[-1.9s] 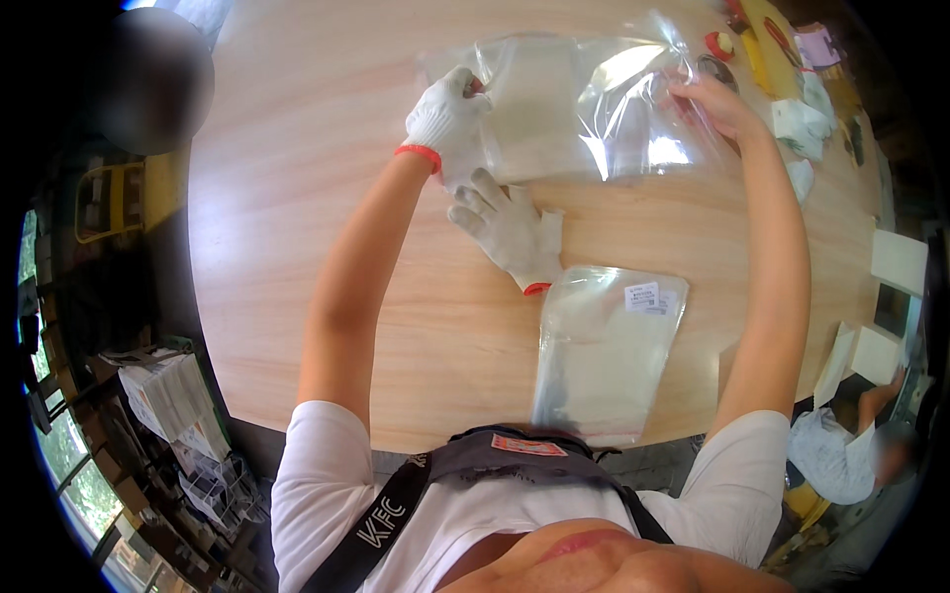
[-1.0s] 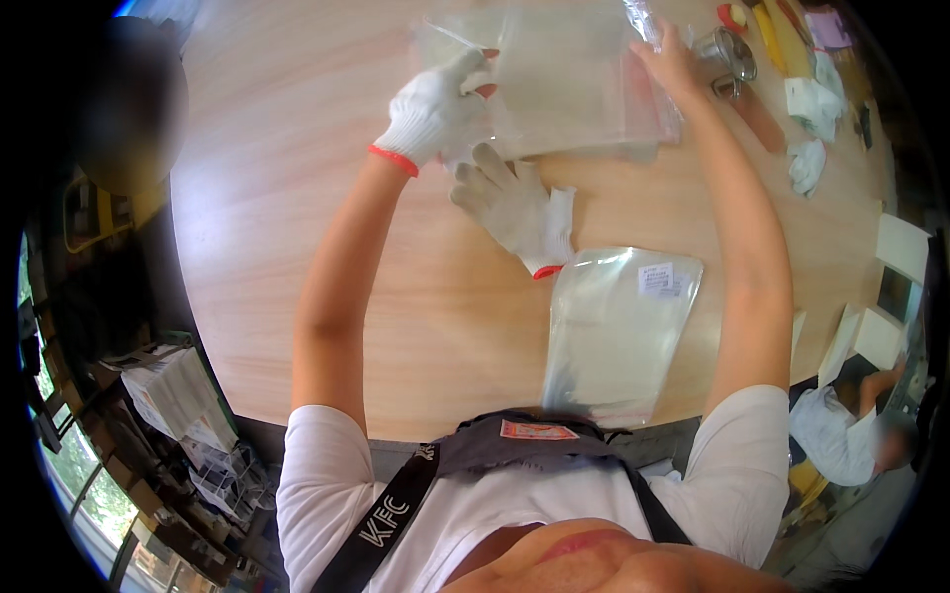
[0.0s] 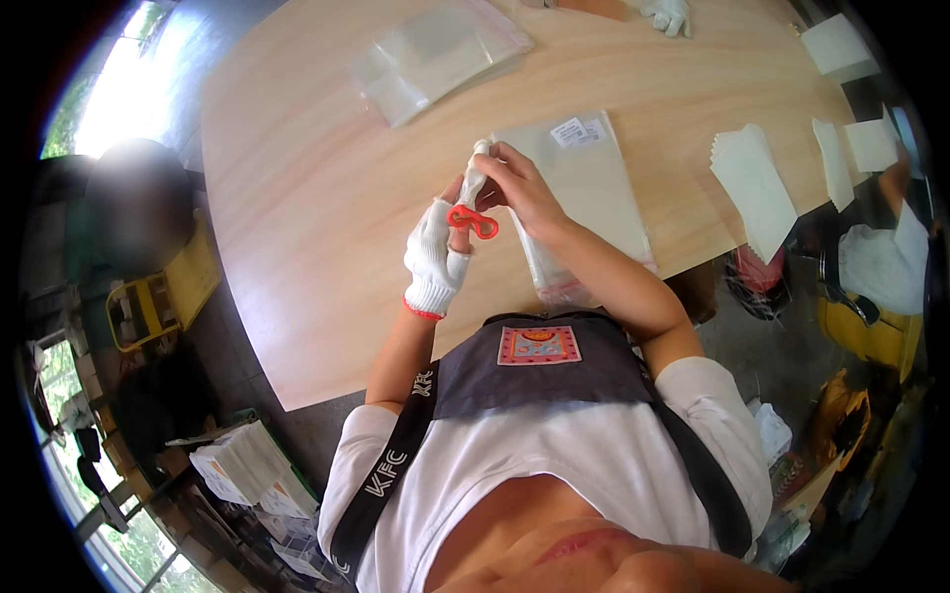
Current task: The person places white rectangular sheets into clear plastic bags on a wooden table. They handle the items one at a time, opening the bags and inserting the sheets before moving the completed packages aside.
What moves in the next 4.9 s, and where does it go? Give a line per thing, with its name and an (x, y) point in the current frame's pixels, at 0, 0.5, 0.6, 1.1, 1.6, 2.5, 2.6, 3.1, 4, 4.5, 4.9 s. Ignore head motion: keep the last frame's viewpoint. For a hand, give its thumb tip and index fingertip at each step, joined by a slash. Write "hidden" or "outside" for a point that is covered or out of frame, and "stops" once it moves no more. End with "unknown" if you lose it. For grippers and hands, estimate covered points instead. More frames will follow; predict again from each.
white glove with red cuff: (473, 190) (520, 216) (552, 235) (612, 249) hidden hidden hidden hidden hidden hidden hidden
stack of white sheets: (754, 188) (754, 188) (754, 188) (754, 188) (754, 188) (730, 182) (721, 181) (706, 182) hidden hidden (724, 190)
black swivel stool: hidden hidden hidden hidden hidden hidden hidden hidden (597, 478) (611, 483) (626, 462)
left hand: (475, 220)/(457, 186) (490, 229)/(482, 230) (509, 232)/(497, 232) (621, 305)/(622, 301) (663, 357)/(675, 354) (642, 311)/(651, 301) (642, 312)/(651, 303) (620, 306)/(628, 296) (500, 325)/(509, 295) (507, 333)/(516, 304) (506, 338)/(513, 311)
right hand: (477, 160)/(473, 165) (551, 260)/(552, 232) (546, 282)/(551, 261) (634, 222)/(574, 197) (741, 246)/(715, 204) (754, 177)/(765, 167) (748, 178)/(760, 170) (743, 188)/(755, 177) (534, 425)/(538, 425) (562, 417)/(562, 420) (584, 403)/(584, 408)

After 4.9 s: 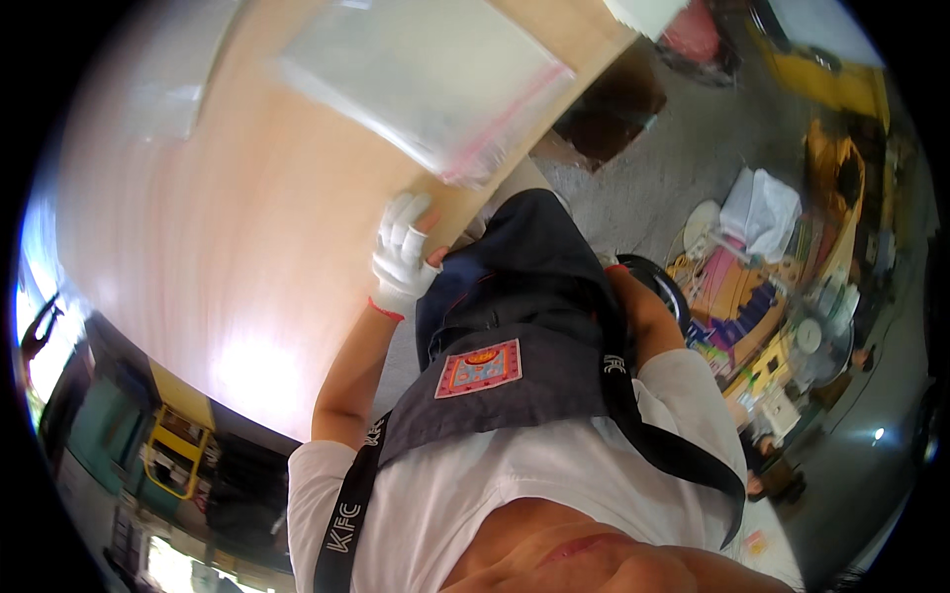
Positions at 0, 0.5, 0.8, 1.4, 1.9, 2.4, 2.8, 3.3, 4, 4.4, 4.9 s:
clear plastic bag with label: hidden hidden hidden hidden hidden hidden hidden hidden (401, 73) (397, 82) (380, 83)
left hand: (448, 245)/(436, 212) (450, 242)/(436, 216) (449, 235)/(425, 208) (435, 224)/(407, 208) (421, 212)/(397, 206) (433, 207)/(410, 198) (705, 375)/(729, 345) (781, 446)/(801, 429) (444, 182)/(419, 163) (446, 155)/(422, 142) (417, 159)/(399, 140)
right hand: (579, 253)/(582, 257) (610, 223)/(612, 229) (612, 201)/(614, 206) (593, 180)/(596, 180) (591, 135)/(588, 136) (601, 161)/(601, 159) (583, 85)/(582, 92) (552, 49)/(542, 36) (546, 40)/(541, 25) outside/(615, 2) (649, 9)/(638, 11)

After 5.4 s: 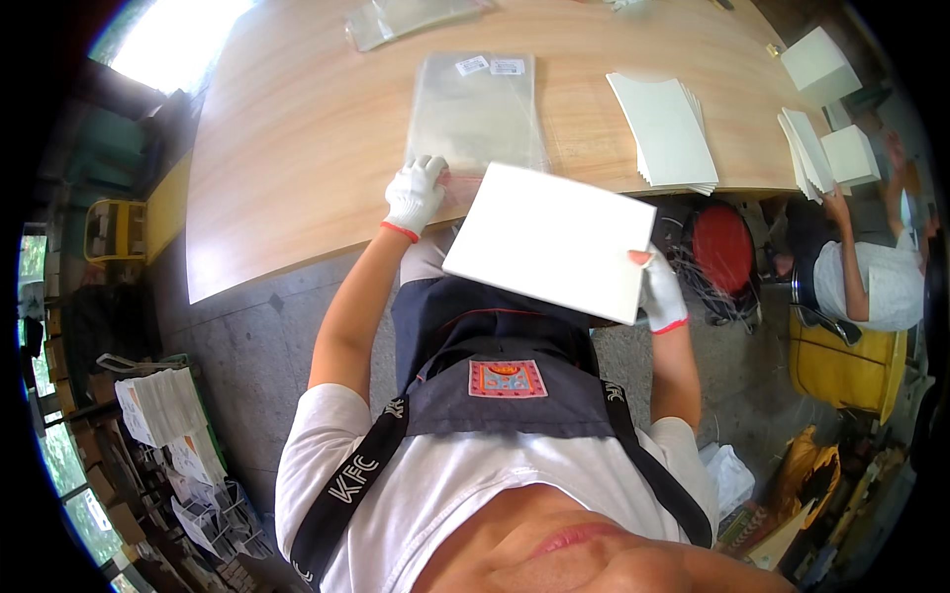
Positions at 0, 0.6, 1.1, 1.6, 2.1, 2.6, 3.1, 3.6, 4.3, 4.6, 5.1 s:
white rectangular sheet: (552, 242) (543, 206) (544, 202) (536, 191) (512, 199) (475, 198) (465, 193) (466, 190) (418, 183) (474, 175) (499, 151)
clear plastic bag with label: (468, 123) (467, 123) (470, 121) (460, 116) (428, 134) (383, 155) (368, 149) (369, 144) (353, 171) (464, 160) (499, 156)
left hand: (436, 183)/(443, 170) (442, 171)/(452, 161) (435, 187)/(435, 167) (441, 170)/(448, 176) (420, 199)/(425, 203) (418, 189)/(431, 184) (360, 213)/(377, 213) (367, 215)/(373, 208) (383, 210)/(388, 203) (462, 250)/(469, 246) (462, 235)/(466, 235)
right hand: (633, 251)/(614, 231) (595, 250)/(592, 240) (590, 253)/(582, 242) (588, 235)/(579, 227) (568, 236)/(561, 222) (535, 237)/(523, 221) (525, 208)/(520, 199) (525, 204)/(518, 195) (474, 196)/(471, 191) (510, 225)/(506, 220) (508, 235)/(495, 230)

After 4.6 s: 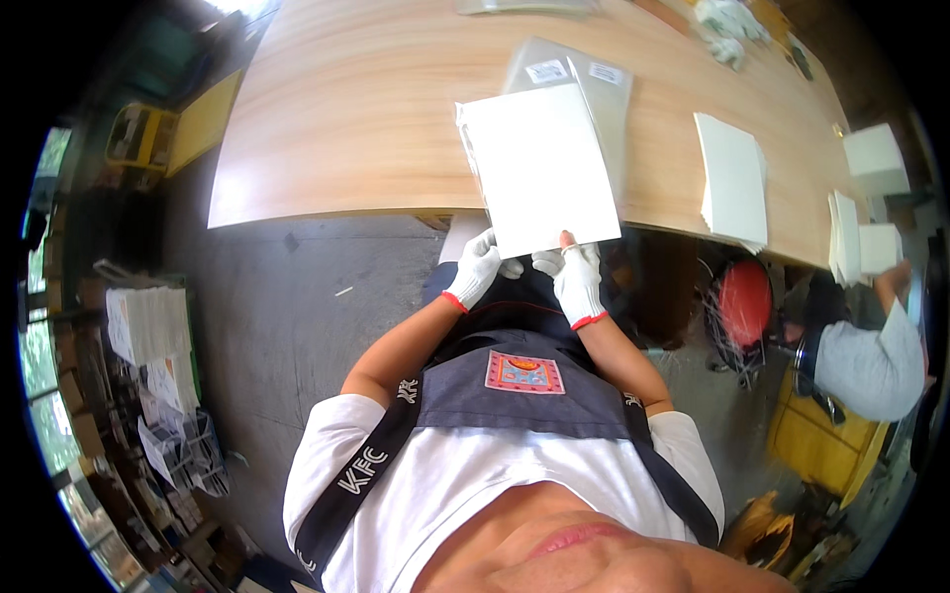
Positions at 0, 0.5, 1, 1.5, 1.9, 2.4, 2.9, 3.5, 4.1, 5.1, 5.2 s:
white rectangular sheet: (540, 169) (570, 152) (570, 146) (571, 146) (565, 150) (565, 152) (545, 183) (541, 182) (504, 131) (360, 159) (360, 159)
clear plastic bag with label: (534, 151) (569, 157) (569, 151) (571, 152) (564, 155) (564, 157) (545, 183) (541, 182) (504, 131) (360, 159) (360, 159)
white rectangular sheet: hidden hidden hidden hidden hidden hidden hidden hidden (730, 182) (725, 198) (717, 200)
left hand: (509, 241)/(517, 238) (512, 225)/(514, 226) (496, 223)/(497, 230) (496, 219)/(501, 225) (495, 226)/(497, 229) (509, 220)/(519, 209) (486, 240)/(482, 246) (485, 234)/(491, 223) (471, 203)/(483, 195) (494, 180)/(510, 165) (508, 175)/(526, 161)
right hand: (565, 229)/(561, 223) (563, 239)/(550, 230) (565, 206)/(561, 188) (514, 227)/(523, 223) (598, 232)/(596, 232) (633, 251)/(639, 236) (596, 248)/(603, 249) (598, 233)/(594, 236) (718, 231)/(705, 237) (743, 257)/(740, 250) (740, 262)/(737, 252)

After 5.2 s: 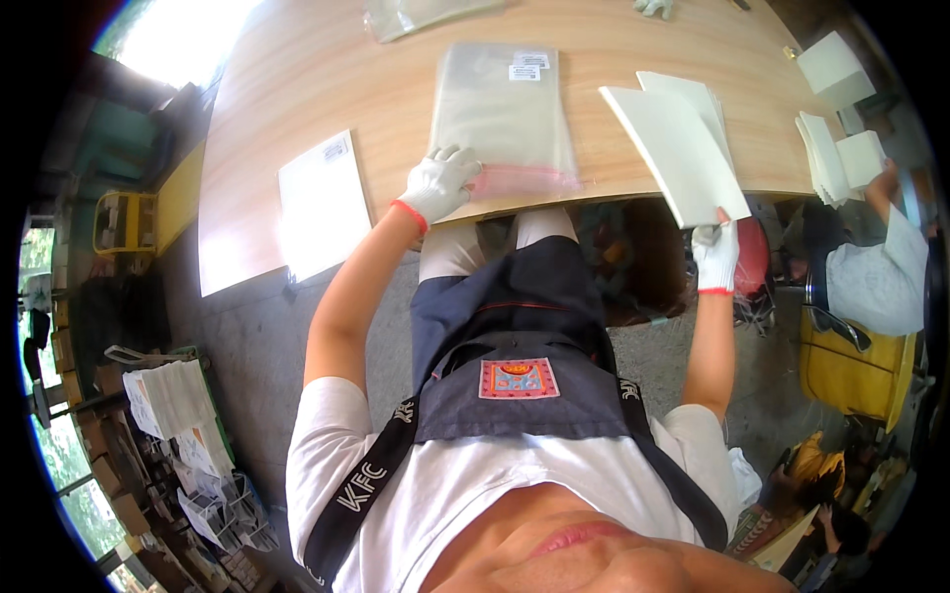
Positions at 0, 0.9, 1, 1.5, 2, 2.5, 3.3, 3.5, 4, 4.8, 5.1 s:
white rectangular sheet: (677, 154) (563, 211) (562, 211) (546, 187) (520, 151) (507, 149) (506, 160) (502, 160) (500, 179) (497, 184) (388, 152)
clear plastic bag with label: (502, 126) (493, 120) (490, 122) (492, 120) (521, 157) (508, 155) (506, 166) (502, 165) (500, 179) (497, 184) (388, 152)
left hand: (462, 186)/(476, 167) (457, 171)/(472, 161) (463, 178)/(479, 168) (481, 191)/(490, 177) (504, 254)/(509, 258) (475, 241)/(480, 247) (456, 257)/(454, 254) (465, 248)/(473, 233) (455, 257)/(453, 261) (494, 239)/(497, 236) (390, 237)/(398, 233)
right hand: (716, 210)/(712, 200) (619, 255)/(613, 244) (616, 255)/(610, 246) (608, 222)/(603, 214) (561, 219)/(553, 210) (498, 249)/(500, 242) (649, 289)/(652, 287) (609, 236)/(611, 214) (560, 232)/(572, 234) (592, 203)/(589, 209) (684, 175)/(677, 186)

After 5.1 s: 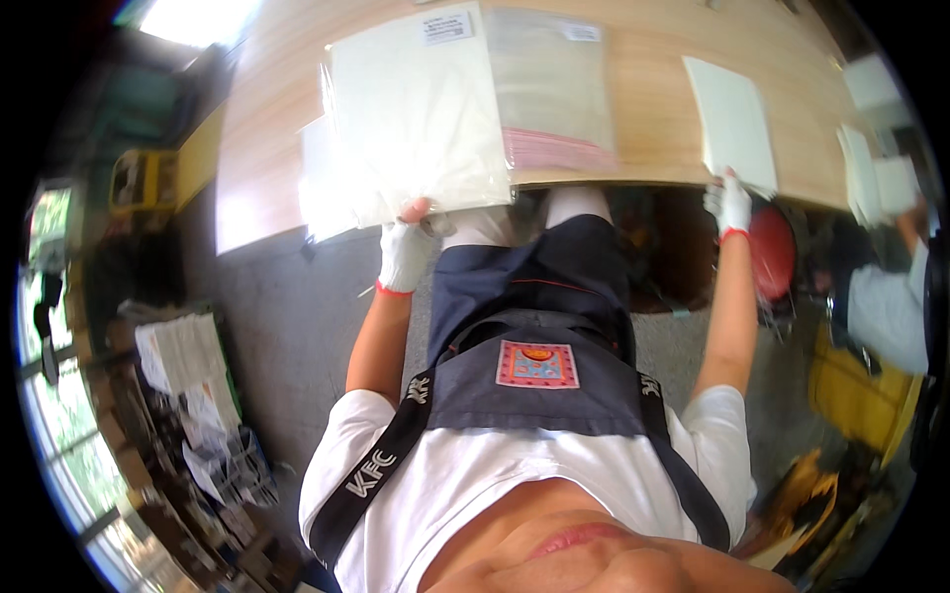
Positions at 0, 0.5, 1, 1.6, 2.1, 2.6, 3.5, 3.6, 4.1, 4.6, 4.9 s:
white rectangular sheet: (416, 116) (344, 164) stops
clear plastic bag with label: (416, 116) (344, 164) stops
white rectangular sheet: (733, 123) (731, 140) (713, 139) (606, 207) (601, 191) (578, 159) (556, 126) (557, 126) (557, 132) (556, 133) (543, 151)
clear plastic bag with label: (549, 89) (549, 89) (549, 89) (533, 84) (529, 97) (519, 106) (556, 132) (557, 132) (558, 138) (555, 137) (543, 151)
left hand: (414, 204)/(422, 200) (337, 219)/(344, 217) (482, 149)/(496, 131) (486, 132)/(497, 122) (516, 162)/(511, 129) (518, 187)/(530, 177) (507, 217)/(514, 221) (506, 213)/(513, 218) (487, 222)/(486, 214) (500, 226)/(504, 221) (488, 217)/(486, 222)
right hand: (721, 167)/(713, 176) (729, 189)/(720, 192) (746, 201)/(741, 192) (662, 251)/(652, 233) (646, 248)/(638, 234) (634, 198)/(628, 188) (525, 226)/(530, 219) (524, 224)/(529, 216) (683, 272)/(683, 268) (611, 205)/(617, 202) (597, 208)/(607, 216)

